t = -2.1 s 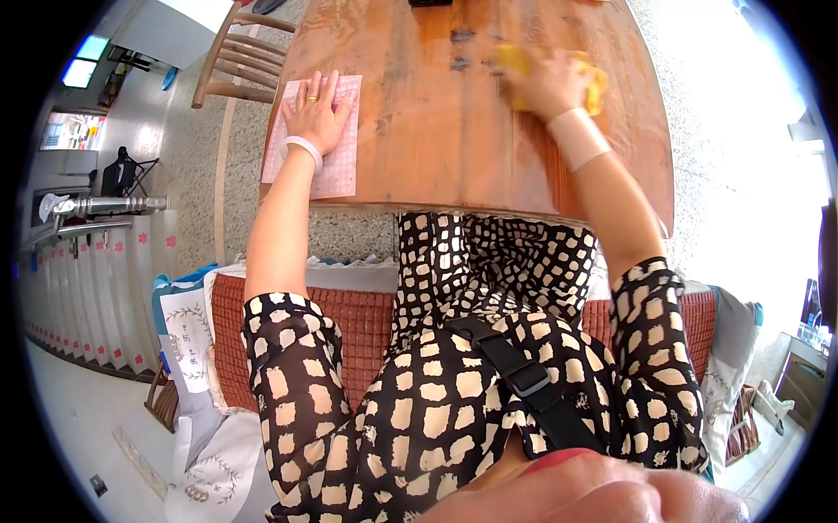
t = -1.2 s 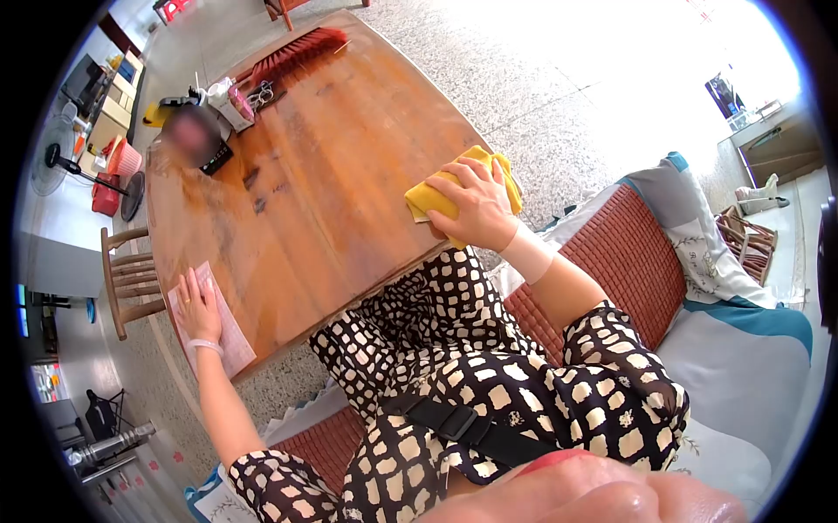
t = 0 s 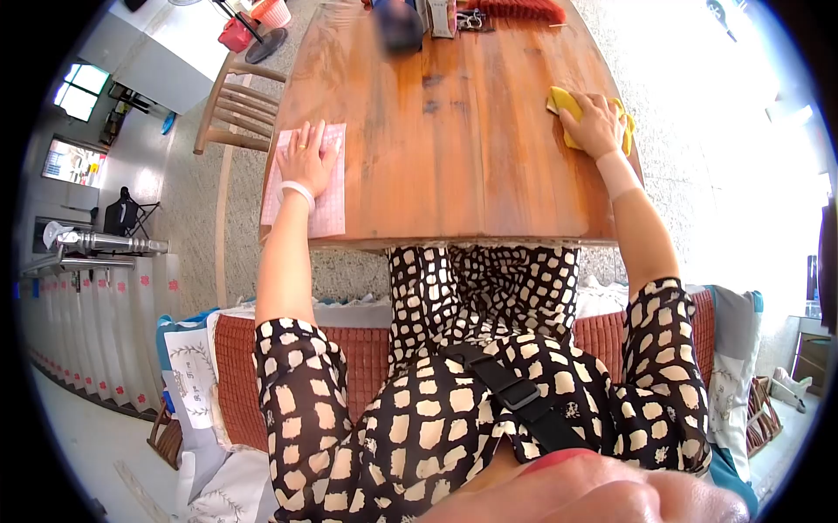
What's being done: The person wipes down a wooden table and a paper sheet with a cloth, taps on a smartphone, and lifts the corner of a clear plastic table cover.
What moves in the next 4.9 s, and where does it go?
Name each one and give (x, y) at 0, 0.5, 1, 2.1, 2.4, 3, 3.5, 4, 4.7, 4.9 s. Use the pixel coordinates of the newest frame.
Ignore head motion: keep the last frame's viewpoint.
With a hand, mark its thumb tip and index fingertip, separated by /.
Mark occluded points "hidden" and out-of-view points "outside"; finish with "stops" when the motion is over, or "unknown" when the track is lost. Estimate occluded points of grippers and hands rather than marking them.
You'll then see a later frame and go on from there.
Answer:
yellow cleaning cloth: (591, 120) (570, 202) (406, 146) (598, 107) (620, 189) (604, 222) (416, 193) (623, 198) (416, 191) (398, 156)
right hand: (565, 112)/(573, 94) (543, 217)/(548, 186) (371, 170)/(372, 143) (575, 97)/(586, 81) (598, 187)/(607, 165) (579, 225)/(590, 200) (387, 233)/(379, 199) (607, 195)/(614, 172) (382, 234)/(376, 200) (367, 182)/(362, 153)

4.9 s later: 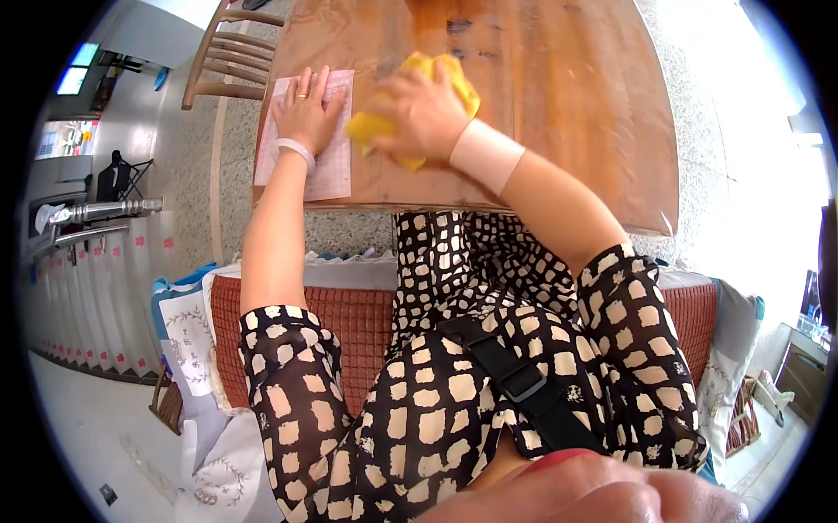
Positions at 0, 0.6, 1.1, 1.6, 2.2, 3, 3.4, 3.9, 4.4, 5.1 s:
yellow cleaning cloth: (415, 109) (644, 76) (634, 186) (634, 150) (596, 95) (433, 110) (561, 28) (637, 73) (647, 203) (414, 146)
right hand: (377, 138)/(372, 103) (625, 59)/(639, 50) (608, 186)/(620, 157) (615, 141)/(623, 115) (564, 84)/(580, 66) (399, 139)/(388, 104) (529, 17)/outside (614, 62)/(627, 47) (625, 200)/(637, 174) (380, 181)/(367, 145)

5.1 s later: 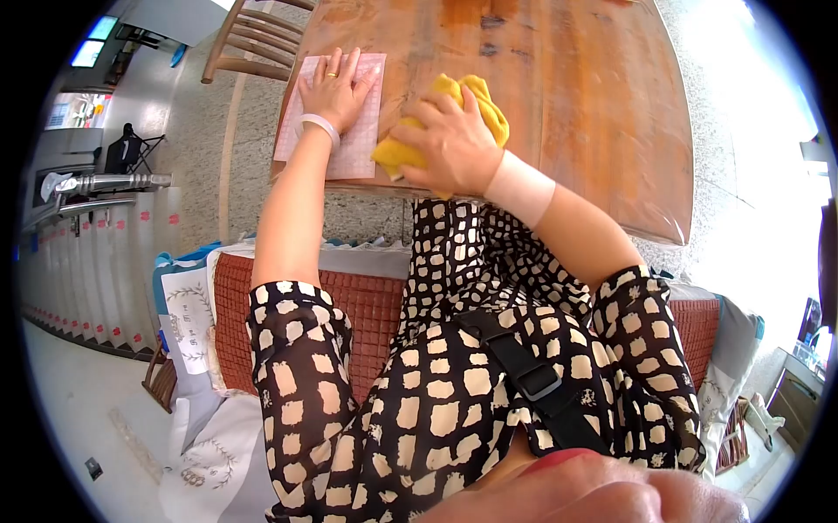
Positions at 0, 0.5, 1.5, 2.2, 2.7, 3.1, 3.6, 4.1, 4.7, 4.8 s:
yellow cleaning cloth: (443, 133) (640, 64) (626, 179) (453, 96) (658, 218) (664, 193) (653, 209) (653, 109) (652, 66) (652, 76)
right hand: (406, 165)/(396, 128) (609, 45)/(626, 34) (597, 179)/(615, 150) (417, 126)/(416, 93) (640, 221)/(655, 198) (650, 185)/(665, 161) (633, 209)/(650, 182) (633, 93)/(645, 76) (630, 50)/(643, 39) (630, 62)/(643, 50)

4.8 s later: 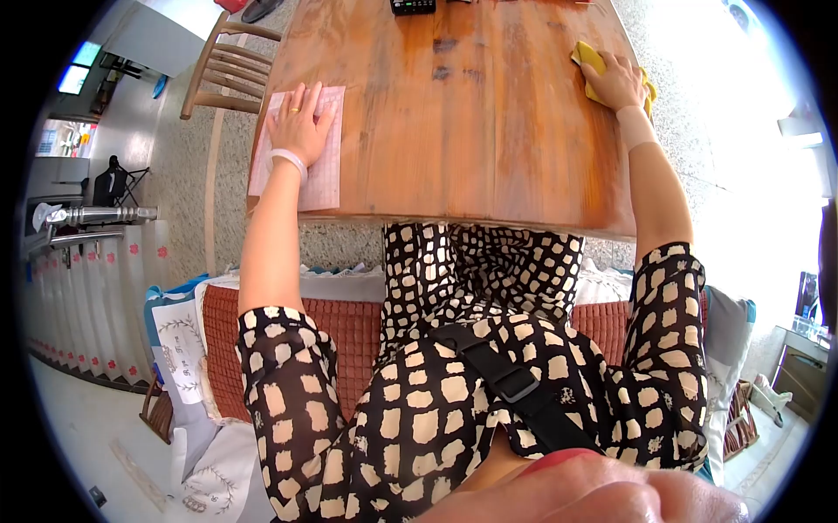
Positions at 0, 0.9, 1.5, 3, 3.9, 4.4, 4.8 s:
yellow cleaning cloth: (611, 77) (476, 103) (479, 93) (475, 102) (627, 91) (627, 187) (624, 170)
right hand: (585, 66)/(599, 52) (435, 118)/(436, 87) (462, 32)/(422, 3) (465, 137)/(430, 110) (599, 73)/(610, 56) (600, 194)/(616, 162) (593, 167)/(609, 136)

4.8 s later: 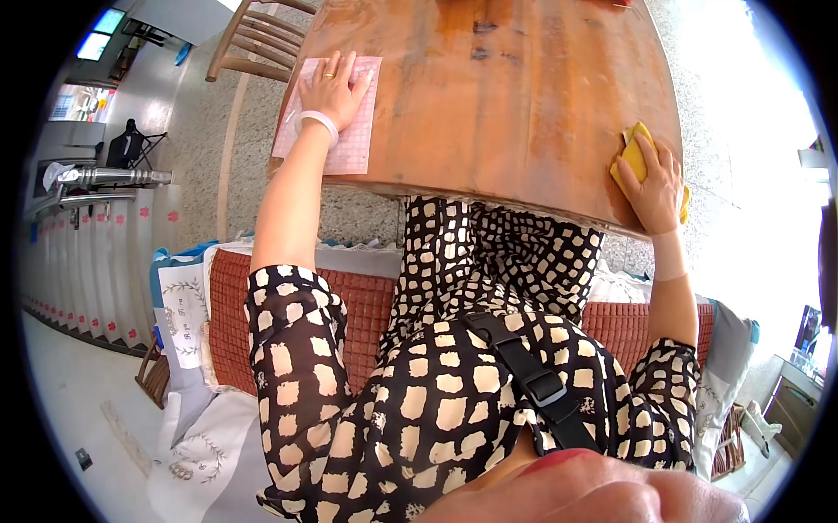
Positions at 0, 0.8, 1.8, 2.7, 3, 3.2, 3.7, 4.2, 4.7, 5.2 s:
yellow cleaning cloth: (648, 171) (597, 133) (579, 51) (652, 193) (650, 211) (653, 184) (589, 153) (602, 166) (610, 163) (646, 133)
right hand: (621, 162)/(638, 135) (560, 132)/(577, 99) (554, 23)/(570, 17) (635, 187)/(657, 164) (628, 206)/(652, 182) (633, 169)/(652, 147) (554, 155)/(569, 118) (572, 178)/(588, 142) (583, 167)/(599, 134) (629, 111)/(643, 97)

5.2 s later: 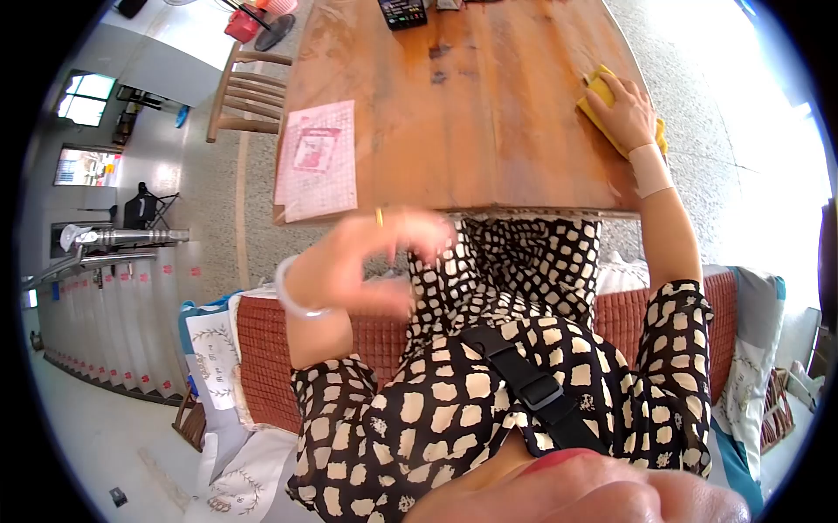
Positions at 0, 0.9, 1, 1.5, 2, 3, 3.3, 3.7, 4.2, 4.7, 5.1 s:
yellow cleaning cloth: (621, 112) (535, 137) (499, 168) (635, 160) (633, 86) (514, 124) (447, 91) (431, 110) (569, 172) (628, 113) (619, 53)
left hand: (416, 310)/(440, 246) (361, 178)/(335, 152) (360, 181)/(336, 153) (352, 179)/(335, 154) (341, 186)/(338, 165) stops
right hand: (590, 94)/(602, 76) (485, 159)/(489, 117) (456, 204)/(448, 158) (599, 156)/(608, 126) (602, 63)/(614, 54) (464, 147)/(466, 111) (402, 108)/(409, 80) (386, 134)/(391, 102) (529, 195)/(529, 151) (598, 102)/(607, 79) (587, 32)/(598, 24)

